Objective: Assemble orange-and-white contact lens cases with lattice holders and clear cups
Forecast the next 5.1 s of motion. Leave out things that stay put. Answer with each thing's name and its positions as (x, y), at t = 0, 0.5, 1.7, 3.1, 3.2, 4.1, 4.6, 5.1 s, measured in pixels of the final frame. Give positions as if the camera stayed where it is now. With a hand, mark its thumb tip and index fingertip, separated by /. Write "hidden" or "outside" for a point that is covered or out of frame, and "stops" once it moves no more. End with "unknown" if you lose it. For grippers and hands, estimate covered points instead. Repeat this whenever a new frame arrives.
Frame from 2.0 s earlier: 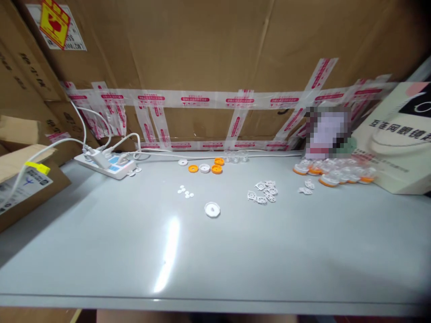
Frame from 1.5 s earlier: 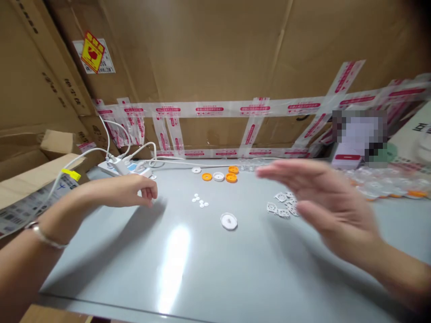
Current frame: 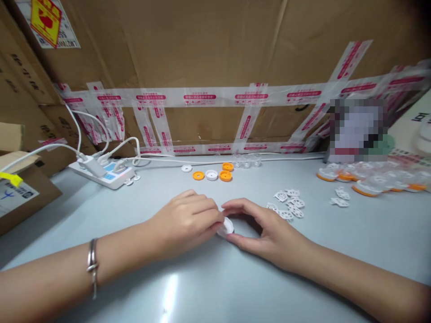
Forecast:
white round case base: (226, 227) (226, 227) (223, 213) (222, 211) (223, 212) (223, 209) (223, 211) (225, 213)
small white gear: hidden hidden hidden hidden hidden (187, 205) (207, 206) (224, 213)
left hand: (218, 223)/(218, 226) (222, 224)/(226, 228) (216, 214)/(224, 213) (216, 217)/(222, 214) (216, 220)/(222, 215) (189, 209)/(185, 203) (203, 205)/(208, 209) (217, 217)/(226, 220)
right hand: (227, 235)/(221, 212) (228, 236)/(224, 212) (229, 218)/(224, 214) (228, 217)/(221, 217) (228, 217)/(221, 219) (230, 216)/(223, 201) (228, 217)/(221, 208) (227, 219)/(223, 209)

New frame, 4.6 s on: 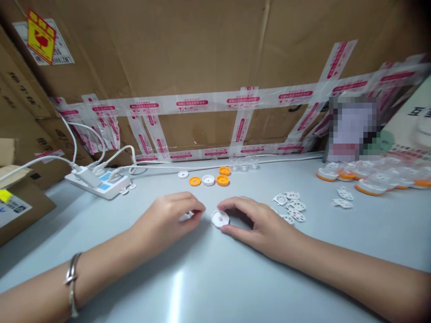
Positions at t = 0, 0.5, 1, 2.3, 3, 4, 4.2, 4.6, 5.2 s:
white round case base: (220, 218) (223, 219) (221, 220) (220, 220) (219, 219) (224, 222) (223, 224) (221, 230) (221, 231)
small white gear: (203, 213) (221, 220) hidden hidden hidden hidden hidden hidden hidden
small white gear: hidden hidden (188, 217) (202, 236) (220, 231) (226, 217) (225, 221) (225, 226) (224, 228)
left hand: (198, 213)/(204, 216) (213, 225)/(223, 227) (185, 218)/(187, 208) (206, 243)/(208, 235) (207, 241)/(216, 247) (226, 236)/(221, 214) (227, 238)/(224, 223) (220, 241)/(228, 226) (221, 244)/(227, 228)
right hand: (225, 225)/(218, 214) (224, 227)/(220, 216) (223, 231)/(220, 217) (230, 221)/(223, 217) (234, 238)/(225, 234) (234, 218)/(227, 223) (234, 220)/(226, 225) (236, 230)/(227, 232) (235, 231)/(228, 235)

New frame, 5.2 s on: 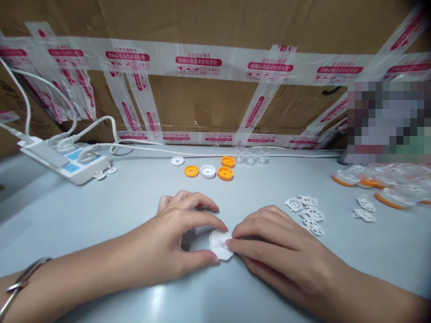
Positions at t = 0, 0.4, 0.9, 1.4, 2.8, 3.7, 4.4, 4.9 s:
white round case base: (221, 244) (221, 244) (220, 247) (220, 247) (223, 255) (223, 258) (226, 272) (225, 266)
orange round cap: (226, 173) (226, 173) (226, 173) (226, 174) (215, 252) (219, 251) (222, 253) (221, 249)
left hand: (219, 262)/(228, 239) (220, 260)/(227, 238) (204, 224)/(212, 198) (228, 180)/(226, 163) (219, 281)/(231, 255) (214, 264)/(238, 255) (222, 274)/(246, 273) (209, 260)/(241, 264)
right hand: (242, 250)/(231, 253) (243, 252)/(230, 252) (252, 239)/(238, 246) (260, 240)/(249, 242) (230, 277)/(218, 250) (229, 280)/(226, 252) (231, 280)/(233, 261) (229, 279)/(229, 260)

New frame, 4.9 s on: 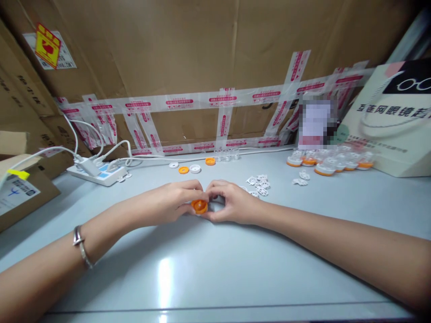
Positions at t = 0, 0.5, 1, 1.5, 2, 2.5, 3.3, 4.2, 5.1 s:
white lattice holder stem: (300, 182) (300, 182) (300, 182) (300, 182) (300, 182) (270, 179) (189, 169) (181, 169) (167, 156)
white lattice basket flap: (241, 182) (241, 182) (241, 182) (241, 182) (241, 182) (241, 182) hidden (239, 187) (215, 157)
left hand: (190, 206)/(208, 207) (193, 206)/(205, 209) (195, 207)/(207, 208) (197, 211)/(209, 204) (196, 212)/(206, 199) (196, 214)/(204, 197) (189, 178)/(190, 163) (181, 173)/(185, 171) (167, 163)/(169, 161)
right hand: (202, 216)/(204, 209) (204, 216)/(203, 209) (204, 216)/(205, 208) (205, 216)/(204, 206) (271, 140)/(270, 144) unknown

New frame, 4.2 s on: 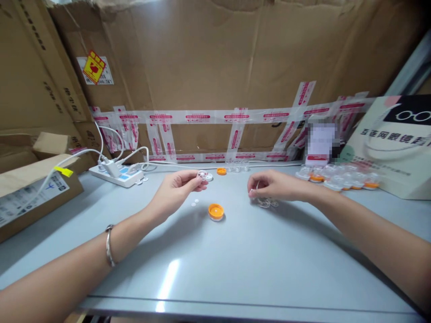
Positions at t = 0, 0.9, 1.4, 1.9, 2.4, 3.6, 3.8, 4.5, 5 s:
white lattice holder stem: (203, 176) (193, 165) (222, 193) (224, 197) (223, 197) (219, 193) (213, 186) (212, 185) (216, 193)
white lattice basket flap: (254, 196) (239, 168) (229, 189) (228, 193) (226, 195) (222, 191) (216, 185) (215, 185) (219, 192)
white lattice basket flap: (263, 192) (263, 192) (263, 192) (263, 192) (263, 192) (263, 192) (263, 192) (259, 187) (242, 173)
left hand: (206, 179)/(207, 178) (196, 170)/(195, 168) (220, 193)/(218, 182) (220, 196)/(213, 182) (222, 196)/(214, 188) (211, 196)/(213, 198) (206, 191)/(206, 194) (204, 190)/(205, 192) (209, 196)/(210, 198)
right hand: (247, 196)/(252, 195) (239, 171)/(239, 167) (228, 196)/(230, 172) (227, 201)/(228, 183) (231, 202)/(220, 202) (223, 191)/(217, 190) (252, 171)/(249, 166) (256, 187)/(261, 186) (241, 174)/(252, 172)

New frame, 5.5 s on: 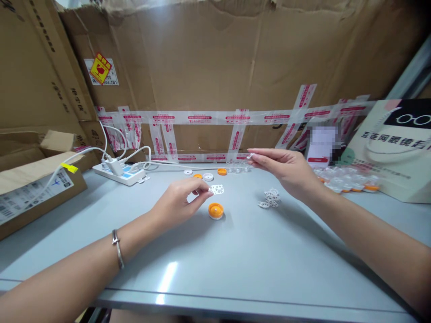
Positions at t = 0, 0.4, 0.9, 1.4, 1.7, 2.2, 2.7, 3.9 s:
white lattice holder stem: (216, 189) (215, 188) (227, 208) (226, 207) (225, 205) (222, 199) (217, 194) (218, 193)
white lattice basket flap: (219, 189) (218, 188) (230, 209) (229, 207) (228, 205) (225, 199) (219, 196) (220, 196)
white lattice basket flap: (250, 157) (253, 154) (236, 165) (235, 168) (231, 172) (223, 186) (219, 192) (218, 191)
left hand: (209, 193)/(208, 196) (209, 192)/(208, 196) (219, 212)/(219, 215) (219, 211)/(219, 215) (218, 209)/(218, 212) (216, 204)/(216, 207) (214, 198)/(216, 201) (213, 197)/(214, 200)
right hand: (252, 157)/(249, 151) (254, 154)/(254, 150) (238, 166)/(238, 162) (235, 170)/(238, 168) (231, 175)/(233, 171) (225, 190)/(223, 183) (222, 199)/(220, 192) (225, 201)/(218, 196)

